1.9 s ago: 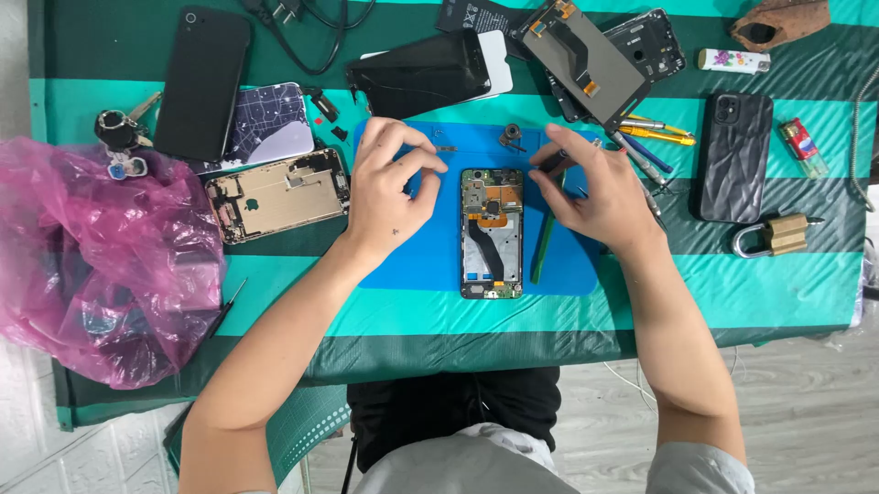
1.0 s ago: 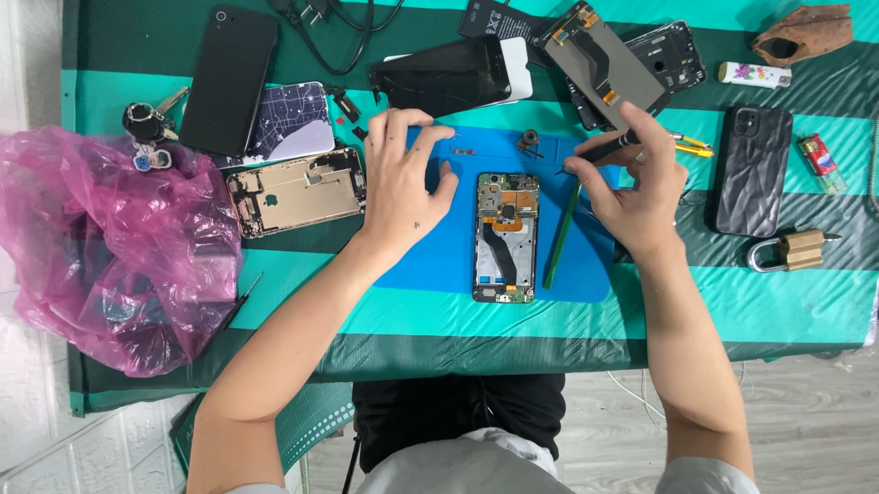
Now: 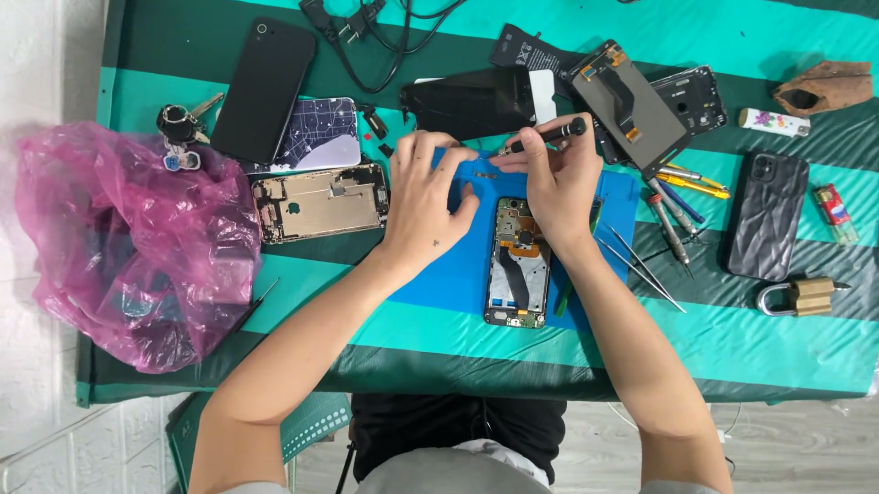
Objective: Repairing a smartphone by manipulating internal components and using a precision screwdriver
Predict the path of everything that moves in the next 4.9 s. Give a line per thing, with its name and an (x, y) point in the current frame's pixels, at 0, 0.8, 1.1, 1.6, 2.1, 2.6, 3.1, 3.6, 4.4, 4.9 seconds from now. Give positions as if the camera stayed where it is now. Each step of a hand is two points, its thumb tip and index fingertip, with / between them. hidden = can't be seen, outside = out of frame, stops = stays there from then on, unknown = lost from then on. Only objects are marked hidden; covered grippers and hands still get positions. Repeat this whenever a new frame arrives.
black precision screwdriver: (541, 137) (547, 140) (554, 147) (547, 153) (548, 156) (547, 155) (548, 158) (550, 160) (551, 164) (556, 174)
left hand: (463, 187)/(475, 162) (469, 183)/(476, 157) (496, 192)/(488, 170) (490, 184)/(482, 173) (485, 182)/(479, 171) (487, 179)/(491, 169) (484, 188)/(468, 168) (483, 188)/(461, 170) (481, 188)/(453, 164) (482, 189)/(449, 171)
right hand: (530, 133)/(535, 132) (543, 130)/(547, 127) (561, 134)/(557, 133) (554, 140)/(547, 138) (553, 141)/(551, 140) (551, 144)/(550, 141) (556, 145)/(547, 143) (556, 150)/(551, 147) (553, 155)/(553, 154) (553, 167)/(564, 162)

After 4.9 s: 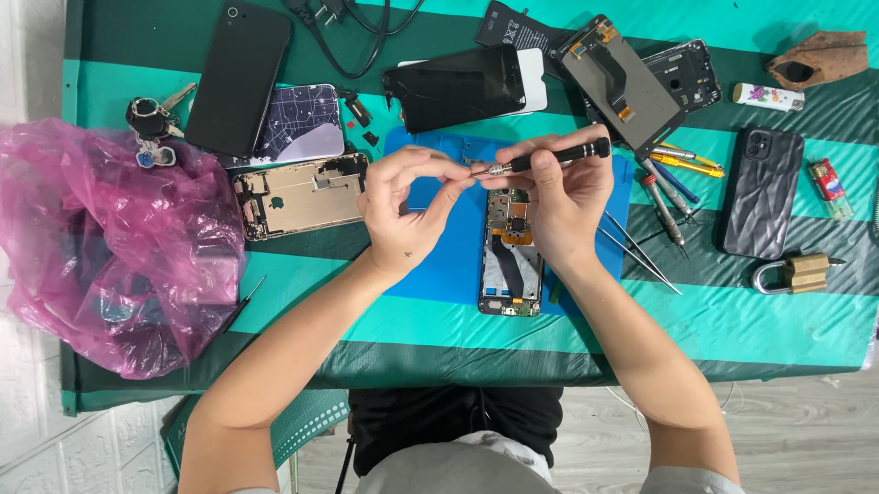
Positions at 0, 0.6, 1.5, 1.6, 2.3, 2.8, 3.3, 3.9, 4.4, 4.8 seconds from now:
black precision screwdriver: (547, 158) (548, 153) (535, 199) (530, 199) (520, 210) (507, 219) (506, 222) (506, 227) hidden hidden
left hand: (470, 176)/(435, 158) (482, 181)/(444, 159) (459, 181)/(481, 204) (462, 180)/(484, 204) (460, 178)/(482, 185) (457, 212)/(488, 198) (440, 184)/(475, 197) (437, 179)/(467, 198) (457, 192)/(501, 156) (459, 191)/(504, 159)
right hand: (543, 151)/(555, 145) (546, 145)/(556, 138) (508, 208)/(517, 183) (500, 209)/(512, 188) (487, 217)/(503, 201) (482, 225)/(513, 181) (485, 222)/(483, 213) (485, 235)/(483, 195) (490, 222)/(482, 202) (483, 225)/(487, 201)

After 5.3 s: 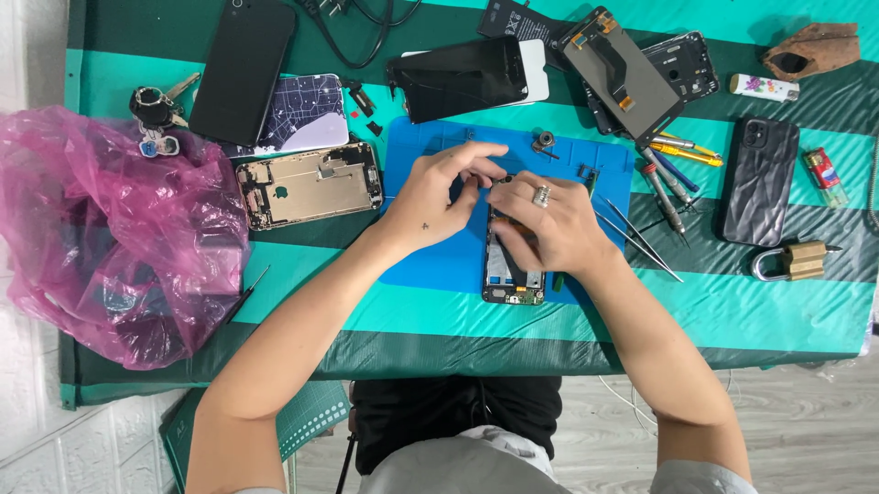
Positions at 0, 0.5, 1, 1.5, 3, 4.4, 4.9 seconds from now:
black precision screwdriver: hidden hidden hidden hidden (558, 150) (540, 144) (545, 149)
left hand: (470, 180)/(510, 148) (471, 179)/(505, 155) (472, 175)/(506, 162) (471, 176)/(502, 168) (448, 154)/(468, 141) (464, 154)/(466, 134) (482, 155)/(476, 144)
right hand: (485, 220)/(484, 197) (492, 213)/(487, 198) (495, 212)/(484, 190) (490, 209)/(485, 189) (543, 151)/(564, 145) (536, 144)/(544, 131) (541, 146)/(548, 133)

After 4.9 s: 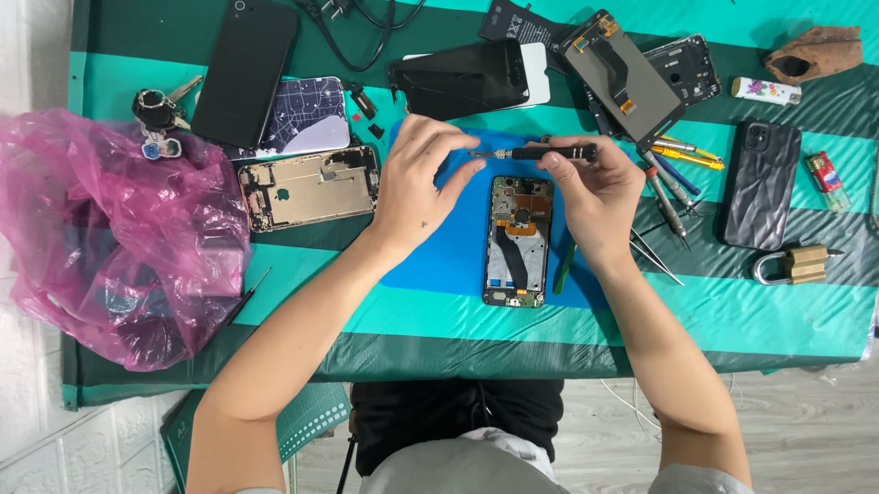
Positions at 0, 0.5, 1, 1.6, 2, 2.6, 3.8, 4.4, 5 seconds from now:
black precision screwdriver: (545, 152) (556, 148) (573, 149) (565, 155) (563, 156) (563, 154) (588, 170) stops
left hand: (482, 158)/(477, 148) (480, 154)/(480, 155) (488, 166)/(492, 156) (495, 172)/(498, 165) (496, 172)/(502, 168) (496, 173)/(500, 169) (519, 257)/(530, 178) (499, 234)/(526, 164) (501, 245)/(534, 170)
right hand: (542, 149)/(548, 137) (562, 146)/(560, 136) (588, 143)/(584, 131) (582, 150)/(577, 142) (582, 151)/(577, 143) (580, 151)/(575, 143) (568, 173)/(595, 135) (583, 169)/(608, 136) (580, 174)/(601, 140)

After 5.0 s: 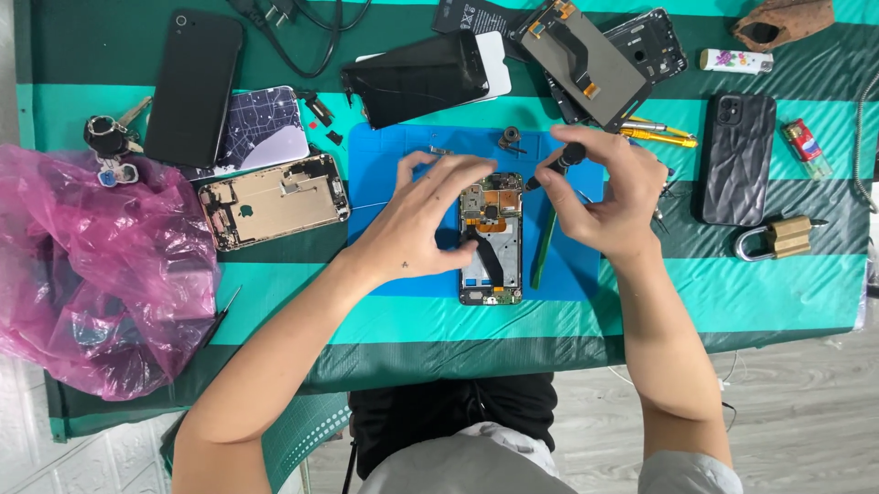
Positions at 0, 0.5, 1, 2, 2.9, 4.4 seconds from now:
black precision screwdriver: (555, 165) (550, 172) (577, 127) (531, 149) (580, 128) (603, 124)
left hand: (474, 244)/(496, 166) (493, 297)/(512, 188) (459, 184)/(453, 158) (470, 186)/(456, 164) (429, 184)/(447, 183) (433, 189)/(456, 181)
right hand: (541, 167)/(558, 131) (533, 172)/(538, 137) (586, 101)/(595, 96) (539, 142)/(558, 131) (596, 105)/(605, 94) (623, 95)/(628, 73)

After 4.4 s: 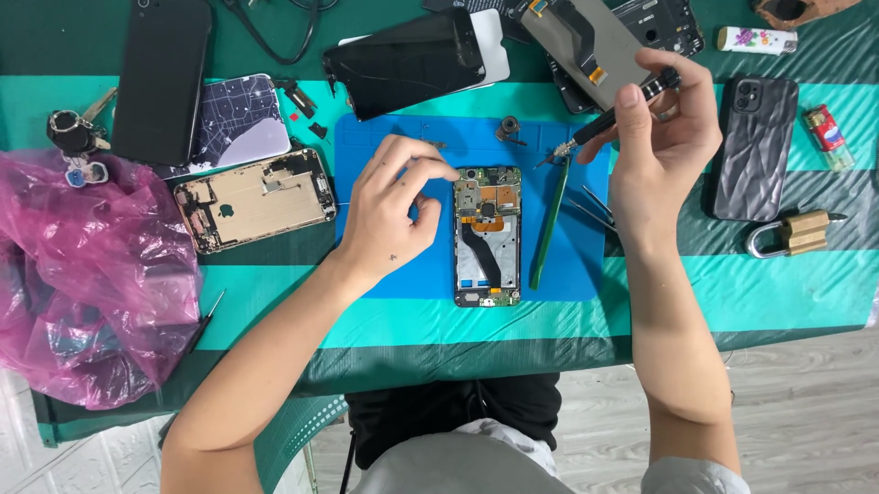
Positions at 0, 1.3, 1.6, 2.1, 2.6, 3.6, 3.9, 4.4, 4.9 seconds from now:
black precision screwdriver: (610, 118) (614, 117) (614, 116) (615, 118) (609, 121) (563, 133) (560, 129) (566, 133) (592, 126)
left hand: (425, 187)/(450, 178) (413, 177)/(434, 170) (407, 177)/(428, 167) (459, 207)/(479, 213) (467, 213)/(482, 214) (394, 167)/(409, 147) (406, 168)/(411, 131) (437, 178)/(443, 169) (469, 220)/(482, 210)
right hand: (633, 87)/(639, 60) (639, 81)/(645, 64) (639, 81)/(645, 64) (639, 82)/(646, 62) (634, 82)/(638, 67) (571, 105)/(583, 89) (570, 105)/(587, 87) (576, 111)/(595, 82) (617, 92)/(635, 67)

